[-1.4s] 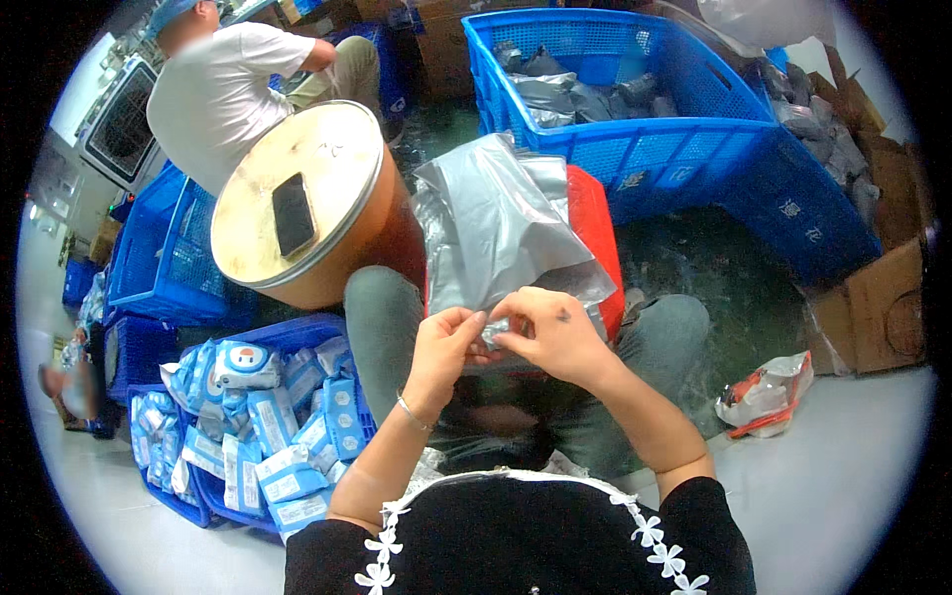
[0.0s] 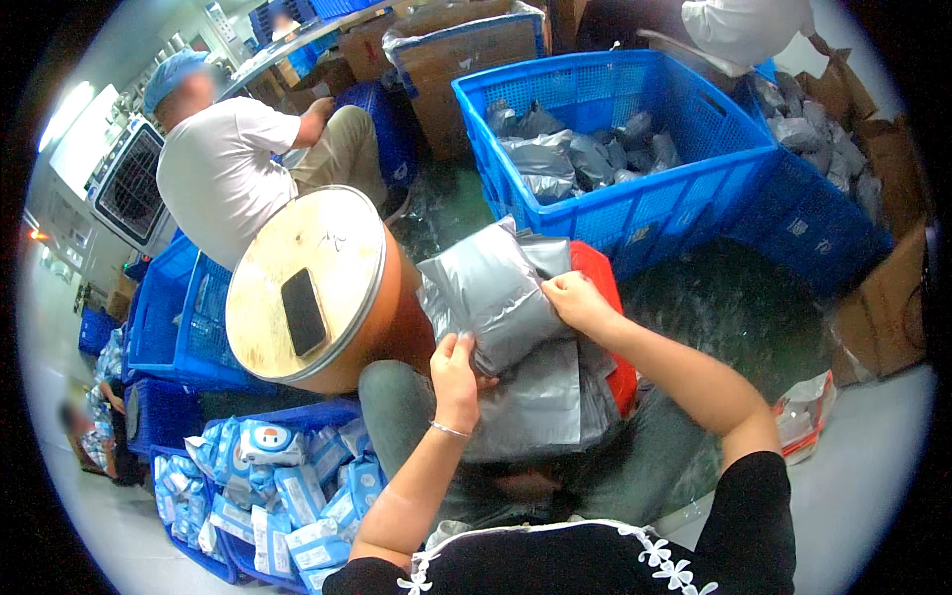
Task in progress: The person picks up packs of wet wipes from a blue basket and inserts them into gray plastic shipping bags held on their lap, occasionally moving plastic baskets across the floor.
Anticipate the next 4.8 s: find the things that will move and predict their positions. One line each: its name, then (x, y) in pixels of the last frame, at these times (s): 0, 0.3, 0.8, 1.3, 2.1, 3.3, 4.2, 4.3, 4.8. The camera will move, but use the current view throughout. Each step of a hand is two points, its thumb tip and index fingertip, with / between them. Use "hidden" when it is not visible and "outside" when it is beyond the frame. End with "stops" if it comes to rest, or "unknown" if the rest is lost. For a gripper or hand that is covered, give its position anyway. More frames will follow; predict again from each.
filled gray plastic shipping bag: (488, 297) (489, 296) (542, 227) (370, 330) (432, 214) (661, 160) stops
blue wet wipes pack: (271, 442) (271, 442) (271, 442) (271, 442) (271, 442) (338, 468) (692, 373) (651, 363) (548, 378)
gray plastic shipping bag: (528, 399) (528, 399) (528, 399) (528, 399) (528, 399) (528, 399) (468, 305) (472, 312) (462, 300)
left hand: (469, 339)/(472, 336) (488, 337)/(480, 320) (595, 308)/(589, 286) (510, 470)/(513, 422) (388, 392)/(366, 373) (294, 490)/(284, 390) (531, 371)/(523, 341) (520, 367)/(513, 354) (489, 344)/(486, 338)
right hand: (539, 285)/(550, 301) (505, 290)/(520, 250) (608, 210)/(611, 145) (566, 293)/(585, 303) (487, 143)/(482, 128) (449, 485)/(415, 375) (698, 407)/(711, 338) (645, 411)/(689, 299) (563, 409)/(540, 341)

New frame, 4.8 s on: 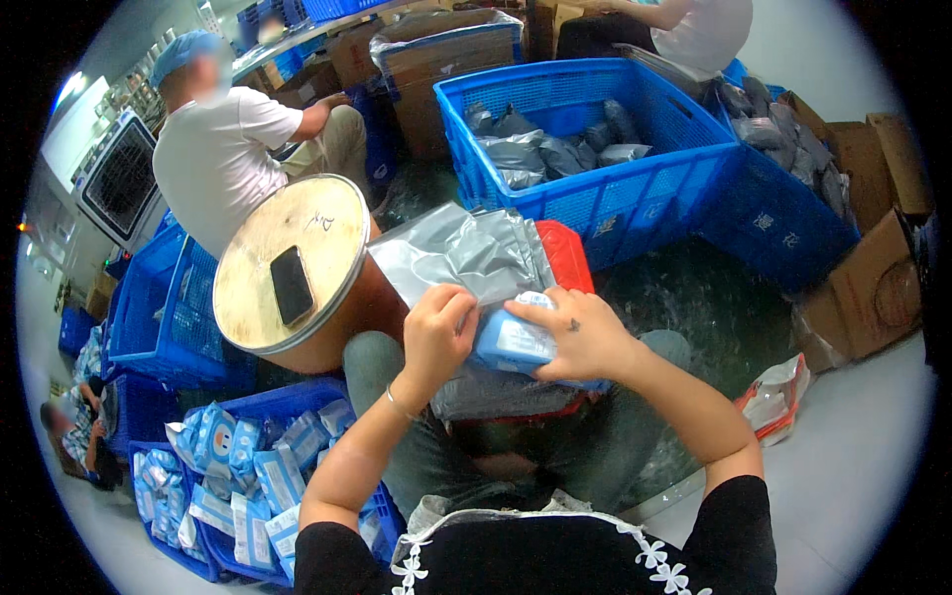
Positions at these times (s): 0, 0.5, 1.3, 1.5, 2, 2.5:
blue wet wipes pack: (524, 339) (536, 347) (542, 356) (548, 359) hidden hidden
gray plastic shipping bag: (446, 260) (449, 281) (483, 299) (487, 296) (484, 286) (480, 289)
left hand: (469, 307)/(467, 302) (482, 353)/(481, 337) (530, 365)/(540, 353) (529, 371)/(537, 359) (533, 367)/(544, 358) (493, 356)/(507, 363)
right hand: (539, 368)/(515, 303) (526, 357)/(523, 284) (557, 387)/(557, 279) (579, 403)/(569, 305) (547, 299)/(559, 260) (505, 371)/(504, 353)

